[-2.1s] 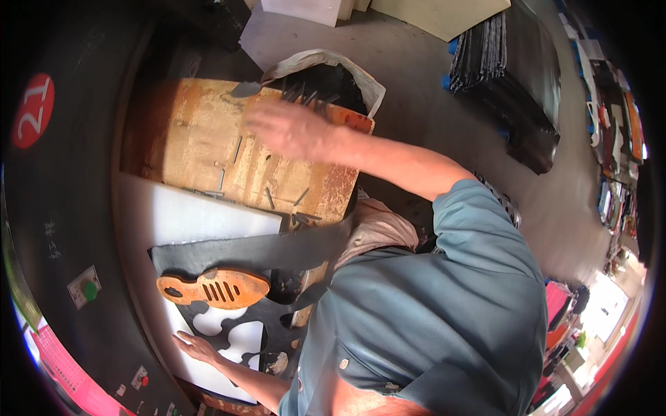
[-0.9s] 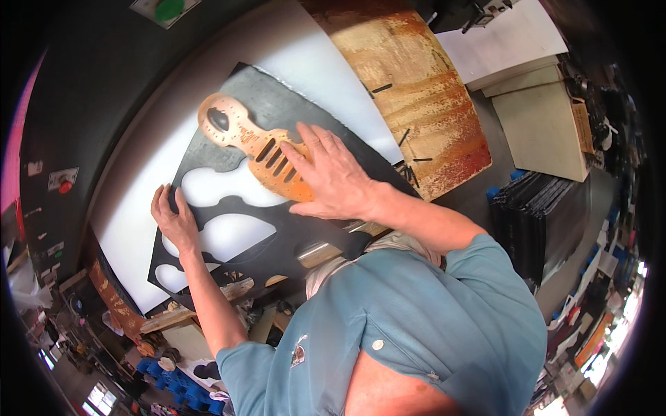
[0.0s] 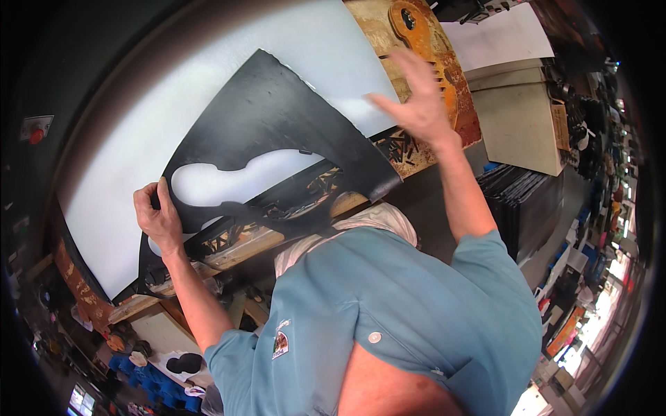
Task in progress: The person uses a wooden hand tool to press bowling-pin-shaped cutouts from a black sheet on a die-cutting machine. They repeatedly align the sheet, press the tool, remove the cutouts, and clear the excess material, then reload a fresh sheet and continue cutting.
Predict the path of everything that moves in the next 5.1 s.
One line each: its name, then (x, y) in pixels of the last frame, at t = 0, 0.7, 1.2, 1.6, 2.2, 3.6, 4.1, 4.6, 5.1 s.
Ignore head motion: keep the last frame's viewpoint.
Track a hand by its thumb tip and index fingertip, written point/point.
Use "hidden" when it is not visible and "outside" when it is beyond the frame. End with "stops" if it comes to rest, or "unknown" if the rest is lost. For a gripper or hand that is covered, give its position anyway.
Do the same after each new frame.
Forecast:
black sheet with cutout holes: (265, 156) (281, 201) (337, 252) (379, 276) (409, 295) (378, 298) stops
left hand: (160, 181)/(158, 187) (229, 209)/(216, 210) (270, 257)/(261, 255) (286, 233)/(286, 233) (427, 251)/(419, 245) (415, 328)/(414, 323) (480, 271)/(478, 266) (530, 219)/(533, 211) (539, 203)/(546, 192)
right hand: (371, 100)/(386, 55) (349, 178)/(368, 167) (380, 280)/(387, 280) (393, 315)/(398, 319) (442, 353)/(441, 354) (351, 330)/(349, 328) (438, 304)/(435, 301) (516, 272)/(515, 272) (553, 209)/(556, 211)

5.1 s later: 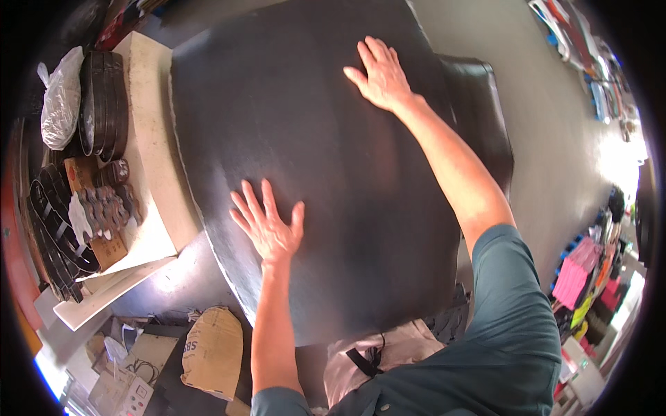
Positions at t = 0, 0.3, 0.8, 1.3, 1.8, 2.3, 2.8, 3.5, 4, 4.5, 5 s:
large black rubber sheet: (317, 172) (309, 161) (321, 171) (342, 256) (326, 386) outside outside outside outside outside outside
left hand: (298, 206)/(263, 182) (306, 210)/(268, 185) (302, 208)/(267, 184) (326, 301)/(307, 288) (338, 398)/(328, 386) outside outside outside outside outside outside
right hand: (347, 70)/(361, 44) (303, 27)/outside (310, 41)/(329, 34) (406, 326)/(411, 316) outside outside outside outside outside outside outside

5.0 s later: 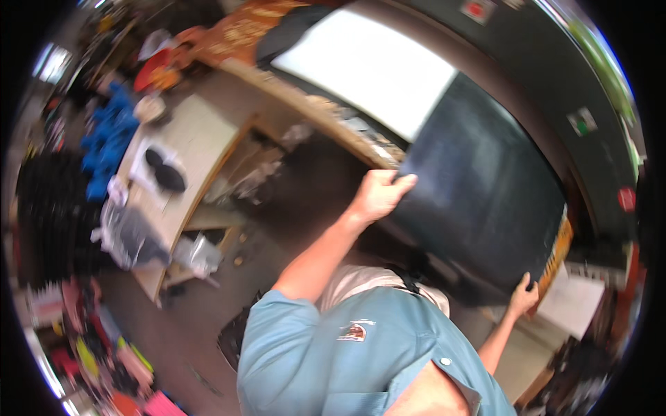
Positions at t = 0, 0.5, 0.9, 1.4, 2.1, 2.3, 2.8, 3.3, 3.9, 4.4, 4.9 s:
orange wooden cutting die: (556, 255) (556, 255) (556, 255) (556, 255) (556, 255) (556, 255) (551, 251) (552, 219) (467, 97) (441, 74) (440, 73)
large black rubber sheet: (481, 187) (475, 192) (482, 176) (481, 170) (490, 168) (487, 170) (487, 170) (474, 147) stops
left hand: (412, 177)/(410, 188) (388, 154)/(392, 157) (399, 82)/(390, 91) (434, 119)/(439, 94) (481, 144)/(487, 120) (479, 142)/(486, 120) (483, 133)/(488, 112) (428, 120)/(435, 97) (400, 94)/(416, 77) (402, 75)/(416, 62) (399, 77)/(417, 63)
right hand: (529, 271)/(535, 275) (519, 289)/(517, 298) (555, 239)/(556, 243) (516, 208)/(533, 202) (531, 169)/(541, 164) (539, 243)/(558, 241) (525, 268)/(548, 260) (527, 249)/(542, 233) (441, 140)/(465, 117) (409, 102)/(435, 86) (407, 102)/(432, 86)

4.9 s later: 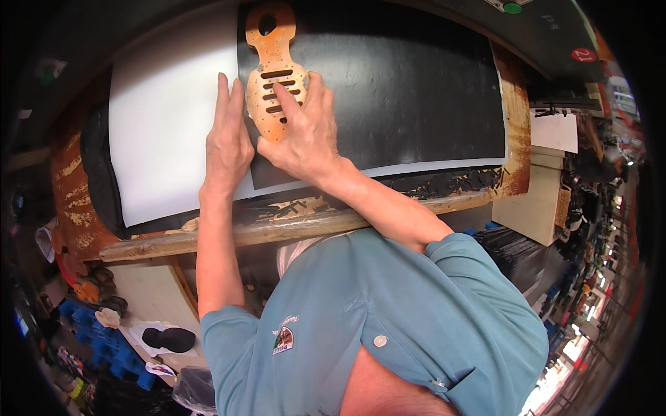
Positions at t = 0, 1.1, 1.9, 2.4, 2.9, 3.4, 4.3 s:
orange wooden cutting die: (276, 71) hidden hidden (258, 135) (265, 166) (312, 176) (347, 148)
black slotted pin-shaped cutout: hidden hidden hidden hidden hidden (297, 182) (239, 181)
sliding wooden table with white cutting board: (297, 120) (311, 113) (311, 107) (300, 160) (298, 174) stops
left hand: (235, 115)/(238, 80) (305, 167)/(296, 179) (287, 135)/(276, 147) (295, 217)/(295, 212) (251, 211)/(241, 191) (352, 242)/(311, 187) (220, 221)/(219, 204)
right hand: (270, 137)/(279, 89) (536, 108)/(524, 107) (428, 127)/(430, 129) (376, 172)/(381, 157) (271, 221)/(272, 168) (328, 225)/(317, 164) (341, 201)/(346, 157)

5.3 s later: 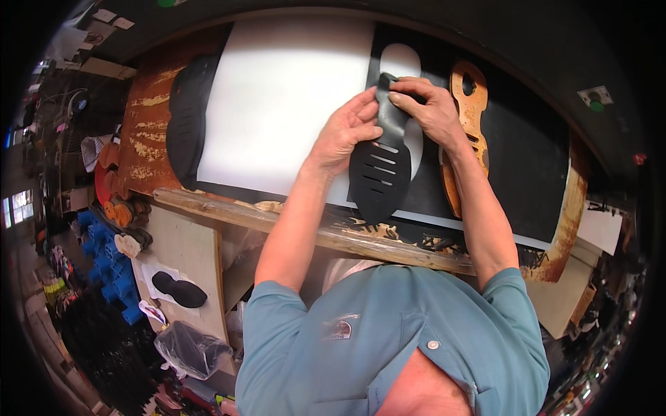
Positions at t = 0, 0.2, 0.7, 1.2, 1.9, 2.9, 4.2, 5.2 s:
orange wooden cutting die: (467, 130) (467, 130) (467, 130) (467, 130) (467, 130) (467, 125) (448, 162) hidden
black slotted pin-shaped cutout: (382, 154) (387, 150) (325, 128) (377, 158) (387, 196) (191, 101) stops
sliding wooden table with white cutting board: (349, 135) (349, 135) (349, 135) (349, 135) (349, 135) (349, 135) (404, 174) (445, 170)
left hand: (384, 132)/(384, 91) (386, 141)/(387, 104) (316, 139)/(319, 110) (361, 173)/(370, 140) (360, 207)/(373, 171) (266, 90)/(260, 72) (392, 217)/(383, 223) (418, 183)/(398, 188)
right hand: (395, 98)/(394, 87) (417, 87)/(412, 82) (417, 97)/(418, 75) (400, 117)/(392, 106) (492, 148)/(436, 161) (434, 170)/(469, 135) (523, 169)/(531, 165) (510, 207)/(509, 214)

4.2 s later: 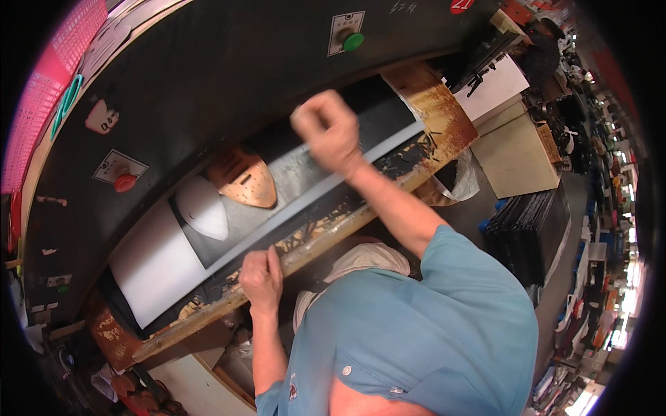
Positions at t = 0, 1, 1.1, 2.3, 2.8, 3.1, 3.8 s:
orange wooden cutting die: (239, 175) hidden hidden (224, 161) (238, 155) (254, 153) (262, 145)
black slotted pin-shaped cutout: hidden hidden hidden (178, 153) (206, 191) (201, 206) (194, 202)
sliding wooden table with white cutting board: (255, 213) (280, 183) (271, 186) (240, 207) stops
left hand: (270, 248)/(268, 258) (257, 209)/(248, 224) (257, 211)/(248, 226) (261, 206)/(238, 183) (211, 237)/(215, 229) (192, 238)/(189, 233) (218, 200)/(220, 185)
right hand: (291, 119)/(298, 110) (349, 151)/(356, 155) (347, 152)/(354, 155) (243, 182)/(240, 160) (252, 168)/(247, 158) (272, 180)/(267, 151) (221, 174)/(222, 168)

